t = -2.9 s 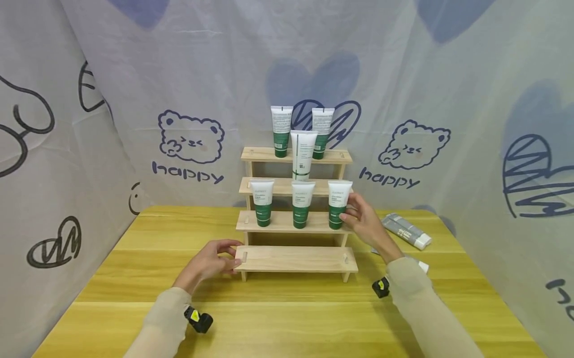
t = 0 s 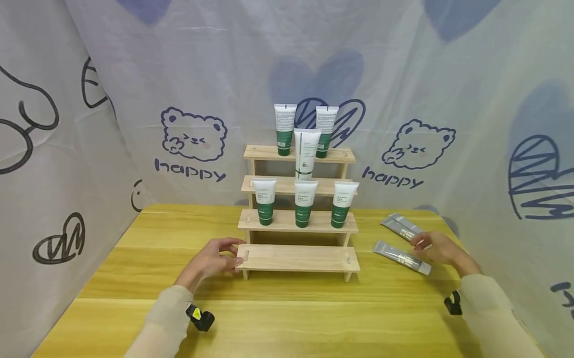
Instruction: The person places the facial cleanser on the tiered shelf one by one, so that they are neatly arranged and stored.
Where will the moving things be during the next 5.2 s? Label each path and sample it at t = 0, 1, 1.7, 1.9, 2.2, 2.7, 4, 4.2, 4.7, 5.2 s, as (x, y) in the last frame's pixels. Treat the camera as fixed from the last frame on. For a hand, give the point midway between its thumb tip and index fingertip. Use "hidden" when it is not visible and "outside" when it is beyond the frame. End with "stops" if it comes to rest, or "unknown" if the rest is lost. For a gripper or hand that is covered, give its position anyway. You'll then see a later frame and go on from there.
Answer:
grey cleanser tube with white cap: (402, 258) (401, 258) (398, 256) (393, 251) (390, 247) (384, 243) (357, 237) (353, 236) (342, 236) (333, 235)
right hand: (405, 246) (401, 257) (398, 255) (393, 253) (389, 250) (382, 248) (355, 242) (352, 241) (342, 240) (333, 240)

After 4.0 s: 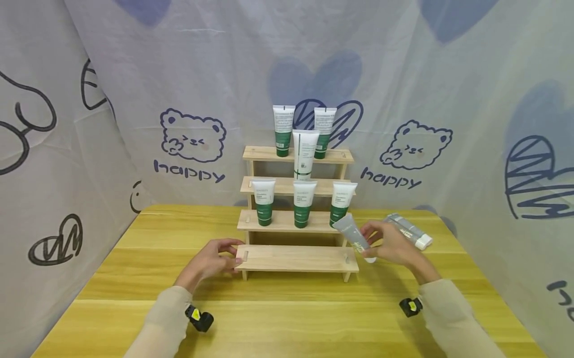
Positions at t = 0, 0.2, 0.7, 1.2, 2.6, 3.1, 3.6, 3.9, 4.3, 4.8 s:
grey cleanser tube with white cap: (355, 238) (352, 237) (341, 236) (332, 235) (301, 238) (292, 238) (280, 239) (273, 240) (268, 240) (265, 241)
right hand: (354, 242) (350, 242) (340, 240) (332, 240) (301, 242) (291, 241) (280, 243) (274, 244) (269, 245) (266, 245)

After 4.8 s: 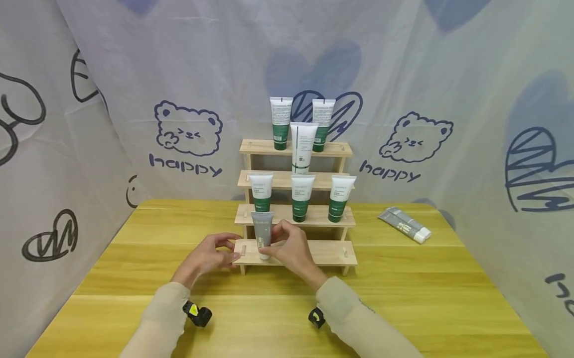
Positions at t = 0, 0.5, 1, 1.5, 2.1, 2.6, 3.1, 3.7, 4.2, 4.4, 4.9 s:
right hand: (264, 239) (262, 240) (260, 241) (259, 240) (260, 241) (292, 231) (332, 229) (377, 221) (397, 222) (401, 225) (397, 230)

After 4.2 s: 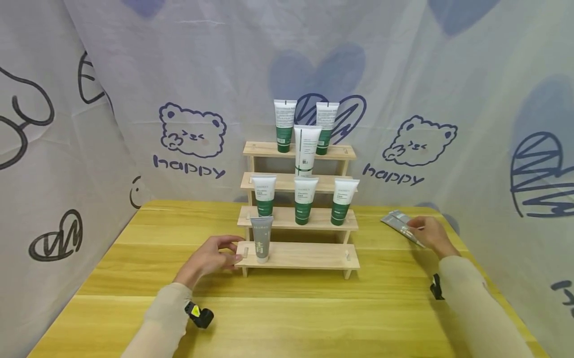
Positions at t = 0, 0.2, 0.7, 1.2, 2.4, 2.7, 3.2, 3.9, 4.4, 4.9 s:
grey cleanser tube with white cap: (403, 230) (402, 229) (401, 231) (398, 234) (392, 220) (391, 218) (390, 208) (390, 199) (382, 203) (362, 215)
right hand: (400, 226) (403, 229) (400, 233) (398, 235) (391, 226) (390, 224) (389, 215) (388, 204) (381, 208) (363, 217)

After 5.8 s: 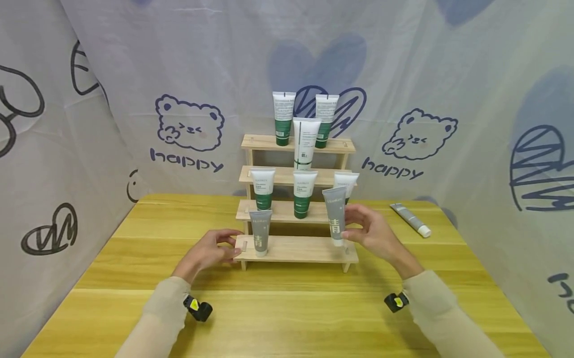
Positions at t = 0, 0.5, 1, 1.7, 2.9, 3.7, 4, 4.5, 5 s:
grey cleanser tube with white cap: (336, 216) (324, 220) (314, 224) (303, 231) stops
right hand: (336, 221) (324, 225) (314, 229) (302, 233) stops

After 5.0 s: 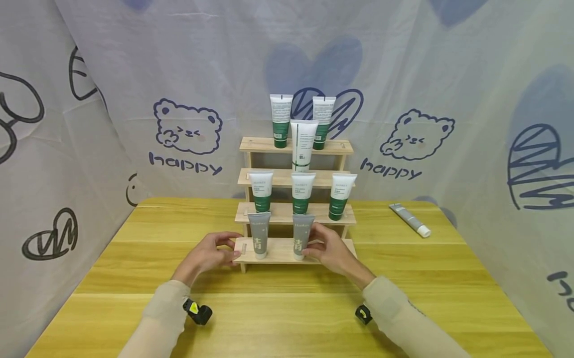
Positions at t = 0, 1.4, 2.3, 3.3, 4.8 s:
grey cleanser tube with white cap: (410, 220) (410, 220) (411, 221) (405, 218) (372, 208)
right hand: (299, 238) (393, 210) (412, 226) (405, 225) (370, 216)

